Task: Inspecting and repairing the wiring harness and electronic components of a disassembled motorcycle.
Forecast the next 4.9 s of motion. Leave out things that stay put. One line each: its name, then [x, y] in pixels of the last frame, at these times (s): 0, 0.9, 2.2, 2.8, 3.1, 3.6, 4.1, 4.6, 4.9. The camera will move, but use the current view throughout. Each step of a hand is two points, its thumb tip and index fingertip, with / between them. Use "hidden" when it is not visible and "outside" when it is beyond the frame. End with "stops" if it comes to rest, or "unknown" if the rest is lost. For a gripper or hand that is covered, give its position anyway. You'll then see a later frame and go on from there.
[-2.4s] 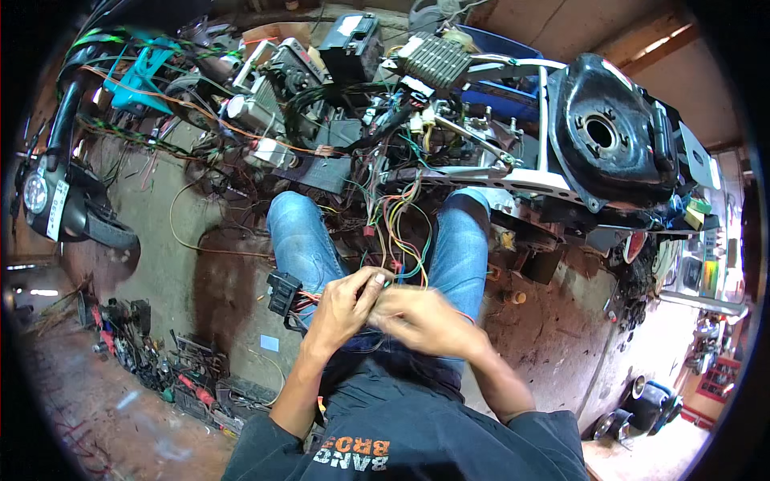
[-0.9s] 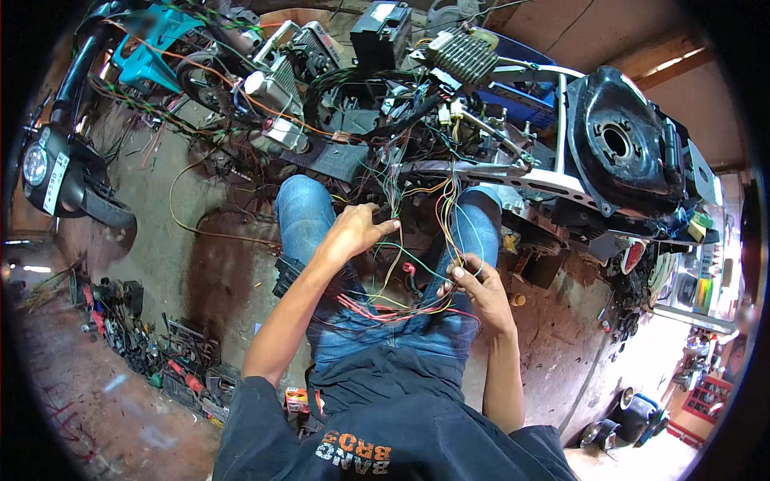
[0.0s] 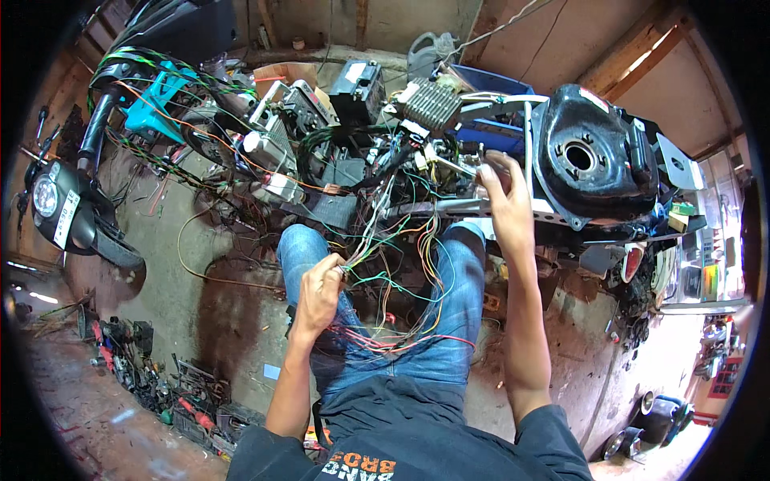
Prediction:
finned metal control module: [430, 105] [457, 83] [497, 220] [389, 237] [390, 250] [382, 260] [390, 267] [401, 272] [370, 281]
multicolored wiring harness: [387, 259] [396, 268] [391, 312] [428, 344] [428, 344] [424, 350] [412, 343] [421, 342] [433, 246]
connector with translucent yellowish cover: [450, 83] [466, 47] [576, 215] [453, 283] [460, 305] [466, 320] [456, 317] [470, 316] [434, 328]
left hand: [335, 267]/[341, 275] [368, 280]/[364, 282] [394, 319]/[396, 265] [326, 207]/[360, 198] [329, 210]/[369, 203] [334, 213]/[368, 212] [344, 223]/[376, 222] [350, 229]/[390, 230] [324, 239]/[359, 234]
right hand: [484, 168]/[489, 157] [491, 68]/[473, 64] [535, 260]/[532, 230] [491, 355]/[544, 283] [431, 314]/[468, 268] [454, 342]/[452, 302] [431, 329]/[451, 321] [449, 330]/[467, 328] [411, 343]/[437, 339]

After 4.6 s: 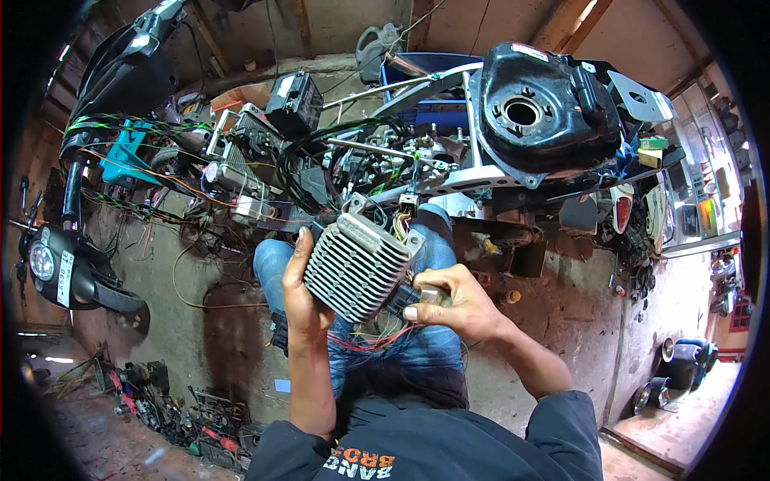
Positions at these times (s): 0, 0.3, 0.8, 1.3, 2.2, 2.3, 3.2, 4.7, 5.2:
finned metal control module: [357, 266] [332, 280] [318, 286] [322, 269] [325, 269] [329, 269] [311, 308] [318, 280] [317, 276]
multicolored wiring harness: [377, 331] [376, 236] [370, 247] [370, 243] [366, 234] [368, 236] [365, 254] [370, 254] [374, 254]
connector with translucent yellowish cover: [423, 298] [392, 316] [361, 321] [375, 316] [371, 305] [372, 306] [371, 337] [357, 321] [361, 316]
left hand: [298, 235]/[335, 228] [278, 249]/[310, 238] [277, 265]/[304, 256] [270, 237]/[303, 232] [255, 238]/[290, 223] [260, 238]/[292, 226] [236, 275]/[262, 256] [263, 238]/[297, 239] [263, 243]/[290, 241]
right hand: [404, 315]/[429, 311] [371, 333]/[402, 325] [346, 335]/[372, 325] [354, 329]/[372, 319] [360, 323]/[376, 310] [356, 324]/[372, 307] [361, 356]/[369, 335] [351, 330]/[369, 322] [354, 332]/[375, 322]

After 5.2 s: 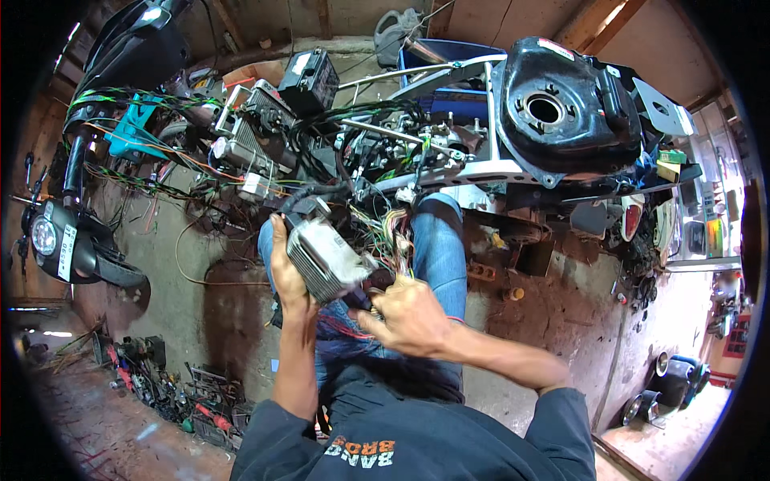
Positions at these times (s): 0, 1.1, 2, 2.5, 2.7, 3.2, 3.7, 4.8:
finned metal control module: [325, 259] [324, 244] [316, 239] [285, 267] [276, 296] [383, 101] [642, 58] [692, 130]
multicolored wiring harness: [385, 240] [370, 307] [370, 305] [360, 257] [378, 267] stops
connector with translucent yellowish cover: [367, 303] [352, 267] [346, 257] [385, 261] [419, 281] [411, 259] stops
left hand: [272, 221]/[300, 221] [276, 227]/[296, 229] [279, 225]/[296, 220] [245, 238]/[266, 228] [239, 236]/[266, 238] [237, 46]/[334, 2] [568, 74]/[563, 73] [332, 258]/[349, 254]
right hand: [359, 319]/[381, 310] [345, 280]/[364, 261] [344, 273]/[365, 254] [379, 277]/[387, 251] [413, 298]/[410, 275] [402, 324]/[514, 138] [688, 91]/[664, 66] [713, 136]/[703, 130]

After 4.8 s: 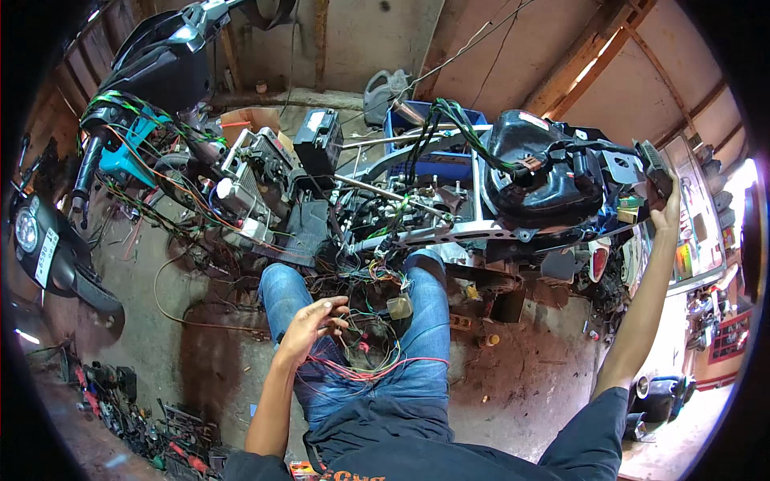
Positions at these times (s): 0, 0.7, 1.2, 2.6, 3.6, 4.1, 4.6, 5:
finned metal control module: [653, 172] [658, 187] [654, 186] [643, 192] stops
multicolored wiring harness: [371, 313] [371, 313] [371, 313] [371, 313] [380, 304] [378, 303] [383, 291] [397, 280]
connector with translucent yellowish cover: [398, 308] [398, 308] [398, 308] [398, 308] [471, 300] [476, 289] [509, 274] [515, 297]
left hand: [330, 304]/[344, 301] [333, 301]/[345, 297] [328, 304]/[340, 301] [353, 329]/[346, 311] [340, 301]/[344, 296] [373, 397]/[364, 405] [370, 331]/[349, 298] [385, 293]/[377, 292]
right hand: [673, 173]/[664, 169] [675, 199]/[672, 192] [662, 199]/[673, 192] [401, 310]/[420, 285] [481, 285]/[468, 282] [487, 274]/[473, 273] [526, 255]/[514, 253] [530, 285]/[520, 284]

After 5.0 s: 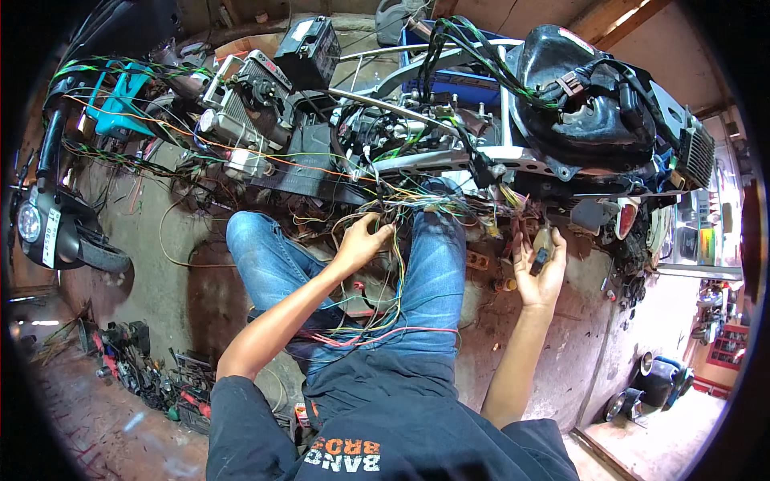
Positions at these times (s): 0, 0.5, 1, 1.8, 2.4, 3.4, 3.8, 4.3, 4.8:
multicolored wiring harness: [403, 213] [389, 221] [363, 240] [353, 250] [365, 244] [353, 241] [364, 237] [370, 230] [350, 229]
connector with translucent yellowish cover: [541, 247] [530, 254] [464, 236] [464, 236] [464, 236] [444, 242] [446, 247] [458, 243] [430, 239]
left hand: [391, 228]/[383, 225] [339, 218]/[335, 230] [312, 322]/[312, 320] [291, 346]/[317, 353] [364, 281]/[346, 262] [388, 261]/[384, 249] [433, 251]/[426, 248] [425, 225]/[449, 222] [405, 231]/[431, 213]
right hand: [557, 233]/[546, 229] [543, 245]/[535, 237] [489, 253]/[509, 234] [334, 279]/[318, 271] [342, 311]/[340, 305] [437, 249]/[447, 237] [487, 294]/[483, 289] [439, 393]/[447, 383] [451, 395]/[459, 385]

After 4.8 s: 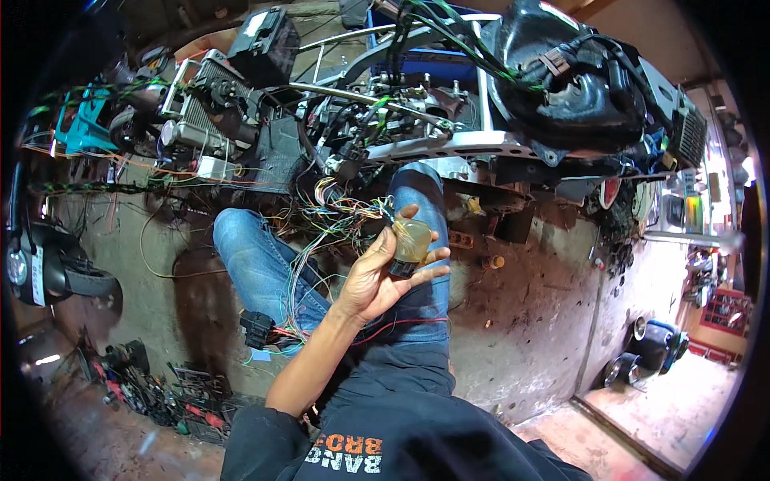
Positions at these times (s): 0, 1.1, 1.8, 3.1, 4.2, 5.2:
connector with translucent yellowish cover: [409, 244] [402, 244] [415, 251] [416, 261] [403, 257] [407, 261]
orange-handled scissors: hidden [437, 325] [441, 313] [427, 310] [421, 313] [419, 314]
left hand: [383, 230]/[409, 207] [379, 233]/[401, 209] [401, 241]/[417, 219] [415, 260]/[433, 244] [381, 234]/[416, 226] [378, 244]/[409, 222]
right hand: [448, 378]/[455, 367] [426, 344]/[416, 322] [430, 317]/[422, 310] [434, 313]/[414, 324] [446, 308]/[404, 326] [444, 310]/[400, 329]

